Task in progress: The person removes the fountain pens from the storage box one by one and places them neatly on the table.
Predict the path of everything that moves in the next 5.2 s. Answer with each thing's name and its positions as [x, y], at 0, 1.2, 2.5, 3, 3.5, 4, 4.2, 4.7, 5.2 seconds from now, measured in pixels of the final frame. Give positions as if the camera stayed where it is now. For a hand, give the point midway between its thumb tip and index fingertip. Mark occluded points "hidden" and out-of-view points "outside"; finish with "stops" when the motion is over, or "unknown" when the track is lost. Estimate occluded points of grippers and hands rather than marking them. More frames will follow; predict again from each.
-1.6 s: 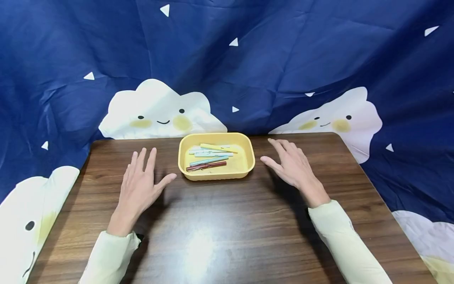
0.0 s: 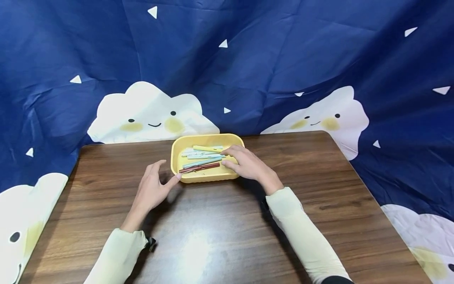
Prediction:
dark red fountain pen: [201, 168] [201, 168] [201, 168] [204, 172] [209, 163] [211, 163] [214, 162] [221, 159] [230, 155]
right hand: [227, 158] [217, 167] [221, 170] [219, 171] [224, 166] [227, 165] [229, 165] [237, 163] [245, 161]

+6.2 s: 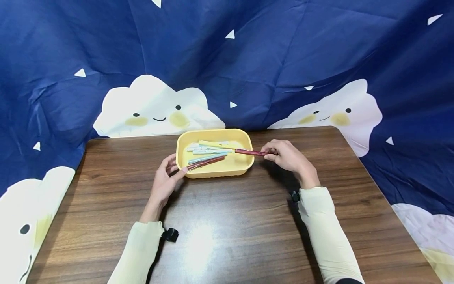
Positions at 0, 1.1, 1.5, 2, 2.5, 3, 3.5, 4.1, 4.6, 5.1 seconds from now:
dark red fountain pen: [254, 153] [272, 153] [275, 153] [275, 154] [275, 155] [275, 156] [275, 156] [279, 154] stops
right hand: [269, 156] [286, 154] [289, 155] [289, 156] [288, 157] [288, 157] [289, 154] [286, 147] [276, 144] [261, 142]

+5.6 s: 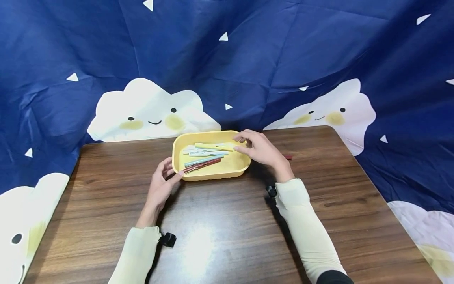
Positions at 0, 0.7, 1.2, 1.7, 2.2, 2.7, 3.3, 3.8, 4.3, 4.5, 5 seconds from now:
right hand: [239, 145] [222, 149] [217, 154] [215, 158] [214, 160] [214, 165] [214, 166] [214, 165] [214, 163] [213, 161] [217, 158]

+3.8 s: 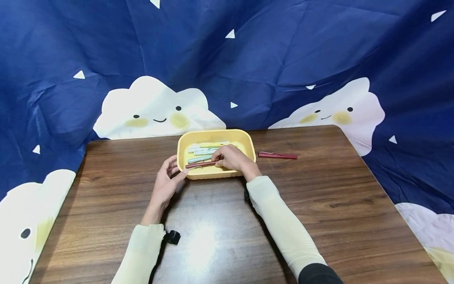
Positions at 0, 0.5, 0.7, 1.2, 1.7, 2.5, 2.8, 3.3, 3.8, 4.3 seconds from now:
dark red fountain pen: [205, 164] [205, 162] [204, 160] [208, 158] [214, 156] [224, 156] [227, 155] [234, 154] [239, 155] [247, 153]
right hand: [218, 164] [218, 162] [218, 160] [222, 157] [229, 156] [238, 155] [242, 154] [249, 154] [253, 154] [262, 154]

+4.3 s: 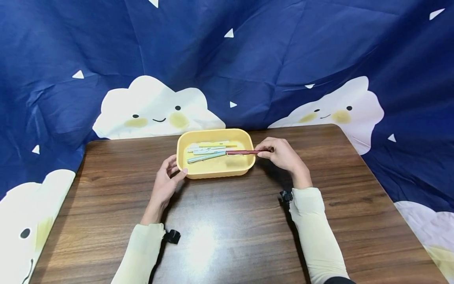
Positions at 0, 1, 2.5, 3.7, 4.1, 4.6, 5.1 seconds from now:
dark red fountain pen: [247, 152] [257, 153] [277, 154] [278, 151] stops
right hand: [261, 153] [272, 155] [290, 158] [290, 156] [291, 156] [291, 153] [285, 148]

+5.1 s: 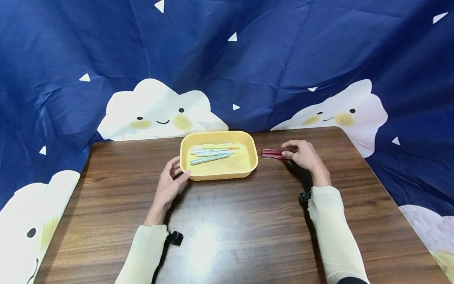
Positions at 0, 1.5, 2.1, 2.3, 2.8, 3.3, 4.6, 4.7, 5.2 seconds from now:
right hand: [287, 150] [245, 152] [233, 155] [230, 154] [225, 154] [218, 156] [221, 161] stops

